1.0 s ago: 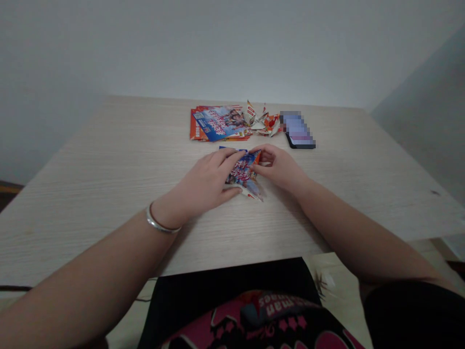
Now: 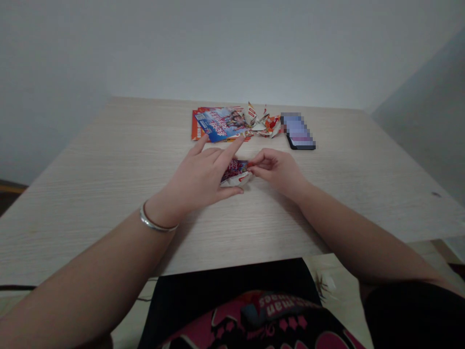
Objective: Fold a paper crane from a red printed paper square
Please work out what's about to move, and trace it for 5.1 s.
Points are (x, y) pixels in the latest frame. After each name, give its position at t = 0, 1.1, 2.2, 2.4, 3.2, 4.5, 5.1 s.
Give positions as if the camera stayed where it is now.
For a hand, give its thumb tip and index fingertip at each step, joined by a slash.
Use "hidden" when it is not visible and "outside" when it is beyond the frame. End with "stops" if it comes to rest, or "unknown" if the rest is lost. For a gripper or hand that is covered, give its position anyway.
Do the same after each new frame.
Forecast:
red and blue printed paper square: (235, 173) (236, 167) (240, 166) (242, 163) (241, 159) (243, 166) (243, 162)
left hand: (246, 190)/(243, 139) (236, 169)/(238, 163) (235, 166)/(235, 169) (235, 166)/(236, 168) (238, 167)/(233, 172) (238, 172)/(229, 179) (237, 171)/(229, 178)
right hand: (243, 172)/(250, 168) (242, 175)/(239, 166) (241, 171)/(234, 167) (244, 165)/(240, 162) (243, 167)/(242, 172) (247, 171)/(246, 173) (252, 168)/(249, 170)

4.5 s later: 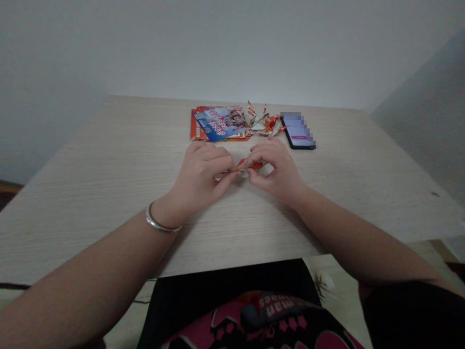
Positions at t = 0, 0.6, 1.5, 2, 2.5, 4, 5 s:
red and blue printed paper square: (243, 166) (244, 162) (244, 150) (249, 148) (248, 151) (249, 174) (249, 173)
left hand: (239, 172)/(229, 179) (238, 171)/(229, 178) (237, 163)/(231, 167) (236, 165)/(239, 166) (231, 157)/(219, 132) (242, 198)/(246, 185) (243, 193)/(244, 187)
right hand: (248, 171)/(246, 173) (253, 168)/(250, 170) (260, 144)/(261, 139) (257, 145)/(254, 147) (261, 143)/(252, 142) (248, 165)/(245, 141) (251, 170)/(254, 168)

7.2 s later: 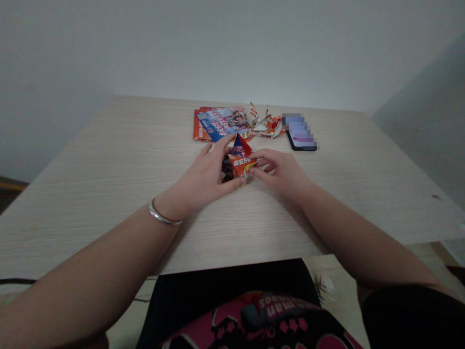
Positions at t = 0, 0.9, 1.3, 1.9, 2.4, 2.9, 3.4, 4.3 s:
red and blue printed paper square: (239, 163) (241, 174) (240, 172) (243, 162) (238, 161) (239, 163) (244, 154) (246, 156)
left hand: (247, 183)/(240, 136) (244, 195)/(235, 173) (241, 193)/(234, 172) (240, 177)/(239, 146) (239, 168)/(240, 159) (244, 172)/(244, 153) (239, 162)/(239, 149) (237, 162)/(242, 159)
right hand: (249, 172)/(244, 162) (249, 186)/(247, 182) (249, 179)/(244, 177) (250, 166)/(254, 162) (246, 168)/(242, 160) (248, 165)/(245, 163) (254, 163)/(254, 169) (250, 164)/(252, 163)

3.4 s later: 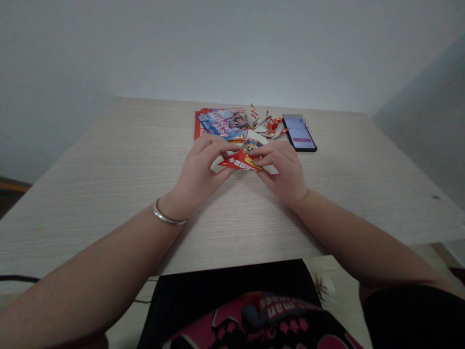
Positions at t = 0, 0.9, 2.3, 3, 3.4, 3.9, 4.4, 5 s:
left hand: (239, 163)/(239, 150) (238, 164)/(243, 160) (244, 169)/(238, 172) (244, 169)/(241, 171) (242, 169)/(241, 170) (242, 168)/(237, 172) (245, 170)/(238, 172) (242, 169)/(235, 175)
right hand: (255, 165)/(254, 170) (251, 165)/(252, 164) (247, 167)/(249, 170) (247, 169)/(245, 172) (247, 170)/(245, 174) (246, 169)/(245, 172) (248, 167)/(247, 172) (253, 167)/(252, 170)

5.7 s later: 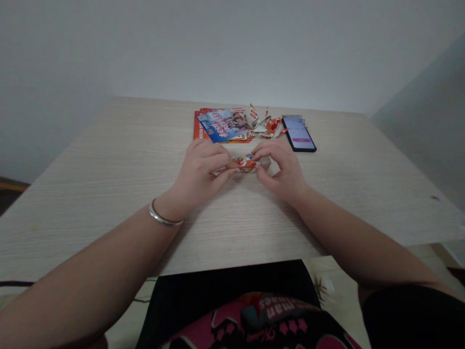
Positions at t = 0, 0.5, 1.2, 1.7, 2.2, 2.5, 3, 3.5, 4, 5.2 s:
left hand: (239, 168)/(232, 173) (235, 163)/(230, 169) (233, 163)/(236, 160) (229, 158)/(225, 157) (229, 162)/(231, 160) (228, 165)/(227, 170) (237, 165)/(237, 165) (237, 164)/(236, 165) (241, 165)/(236, 162) (241, 168)/(242, 171)
right hand: (256, 166)/(252, 164) (257, 162)/(258, 160) (254, 147)/(255, 151) (250, 171)/(247, 161) (256, 166)/(255, 163) (259, 170)/(249, 166) (248, 173)/(254, 174) (242, 171)/(251, 168) (240, 170)/(250, 167) (245, 172)/(248, 172)

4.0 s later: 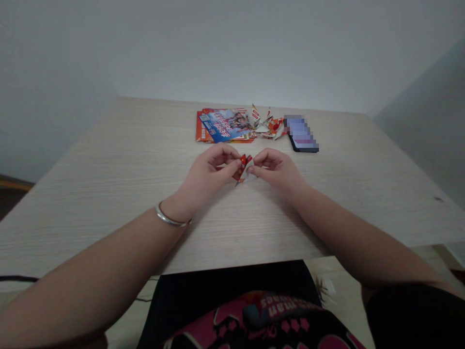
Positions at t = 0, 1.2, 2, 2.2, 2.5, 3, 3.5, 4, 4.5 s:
red and blue printed paper square: (244, 168) (247, 169) (250, 166) (246, 167) (242, 166) (238, 163) (236, 162) (236, 163) (242, 152)
left hand: (243, 166)/(239, 162) (243, 168)/(244, 171) (253, 179)/(249, 163) (247, 174)/(242, 160) (248, 173)/(242, 165) (249, 172)/(249, 162) (249, 172)/(251, 159) (250, 172)/(248, 159) (246, 164)/(246, 155)
right hand: (242, 170)/(252, 167) (247, 172)/(250, 172) (253, 161)/(256, 159) (247, 169)/(250, 161) (245, 173)/(246, 171) (249, 168)/(245, 170) (251, 166)/(251, 168) (254, 165)/(253, 166) (247, 165)/(249, 163)

